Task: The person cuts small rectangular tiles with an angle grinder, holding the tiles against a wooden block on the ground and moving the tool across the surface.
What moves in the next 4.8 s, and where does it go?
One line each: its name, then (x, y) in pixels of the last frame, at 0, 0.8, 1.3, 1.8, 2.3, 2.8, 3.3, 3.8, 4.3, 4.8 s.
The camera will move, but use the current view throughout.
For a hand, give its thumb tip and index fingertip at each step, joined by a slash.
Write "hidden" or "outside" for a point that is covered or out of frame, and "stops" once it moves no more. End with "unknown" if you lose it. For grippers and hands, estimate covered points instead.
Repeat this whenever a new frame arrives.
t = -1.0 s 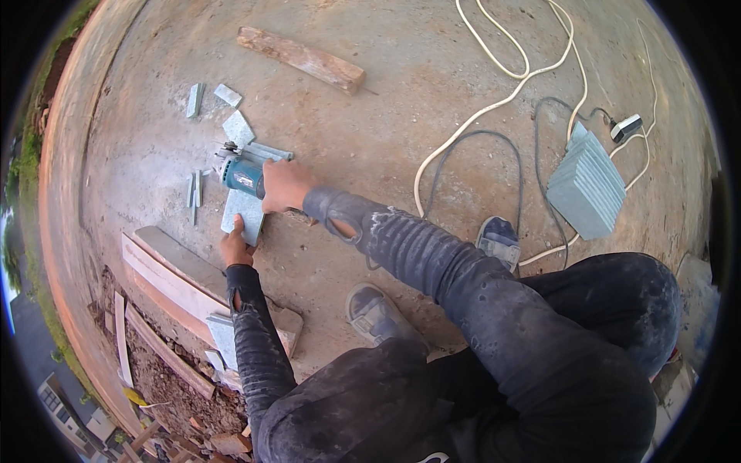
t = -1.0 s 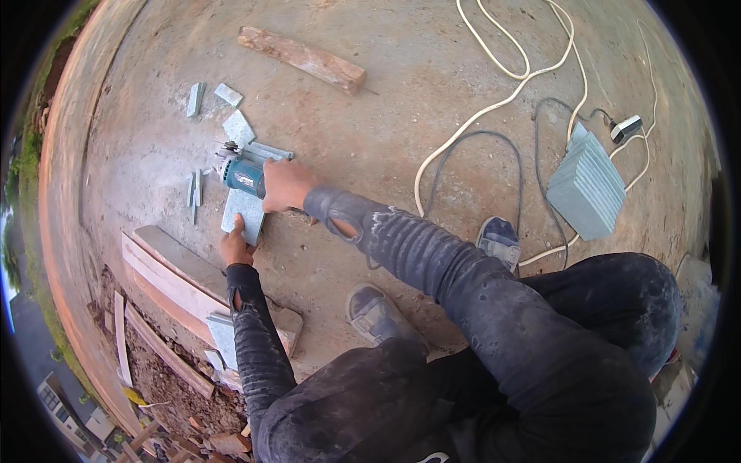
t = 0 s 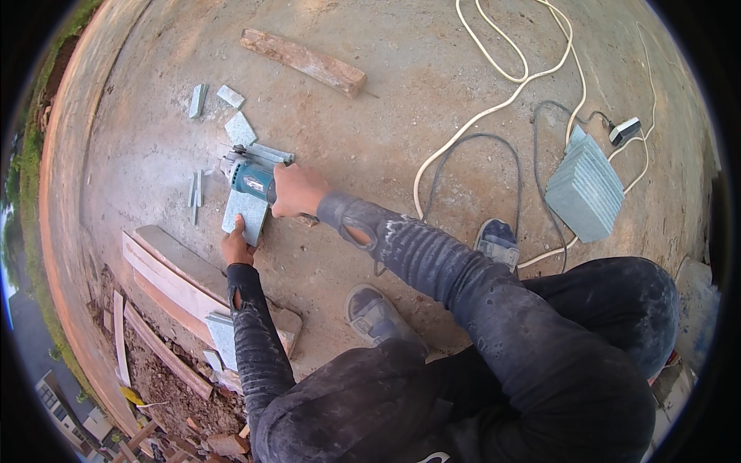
teal angle grinder: (256, 181) (264, 184) (271, 187) (278, 191) (283, 193) (276, 188) (253, 165) (279, 134) (269, 146) (260, 176)
light blue rectangular tile: (245, 212) (245, 211) (246, 210) (244, 208) (244, 203) (246, 207) (250, 206) (239, 261) (240, 331) (226, 345)
left hand: (238, 213)/(242, 221) (238, 213)/(242, 221) (238, 213)/(241, 220) (237, 213)/(239, 219) (237, 213)/(239, 219) (239, 212)/(242, 219) (237, 215)/(242, 216) (217, 298)/(222, 289) (235, 363)/(243, 360) (245, 342)/(245, 341)
right hand: (280, 210)/(288, 178) (291, 214)/(299, 186) (298, 217)/(305, 188) (305, 220)/(311, 190) (310, 223)/(317, 194) (303, 217)/(308, 188) (277, 194)/(283, 164) (303, 170)/(308, 145) (295, 189)/(300, 160) (283, 214)/(291, 181)

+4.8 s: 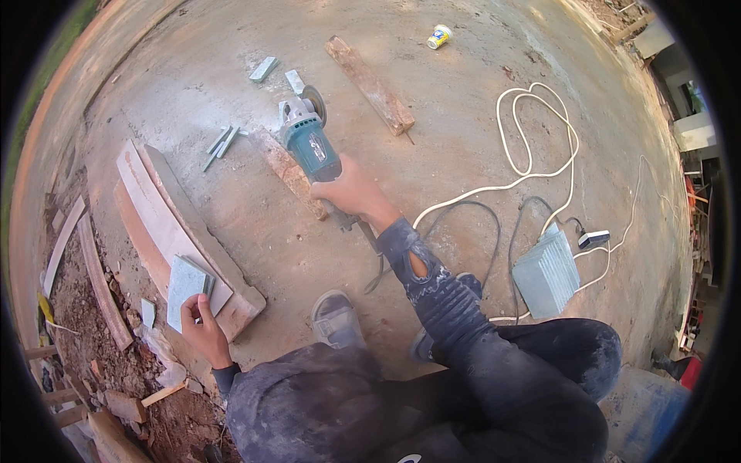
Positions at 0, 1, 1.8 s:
teal angle grinder: (313, 150) (377, 132) (372, 146)
light blue rectangular tile: (186, 292) (191, 289) (198, 304)
left hand: (209, 297)/(206, 297) (190, 292)/(170, 272) (200, 314)/(182, 296)
right hand: (319, 189)/(331, 170) (379, 167)/(400, 146) (383, 180)/(396, 148)

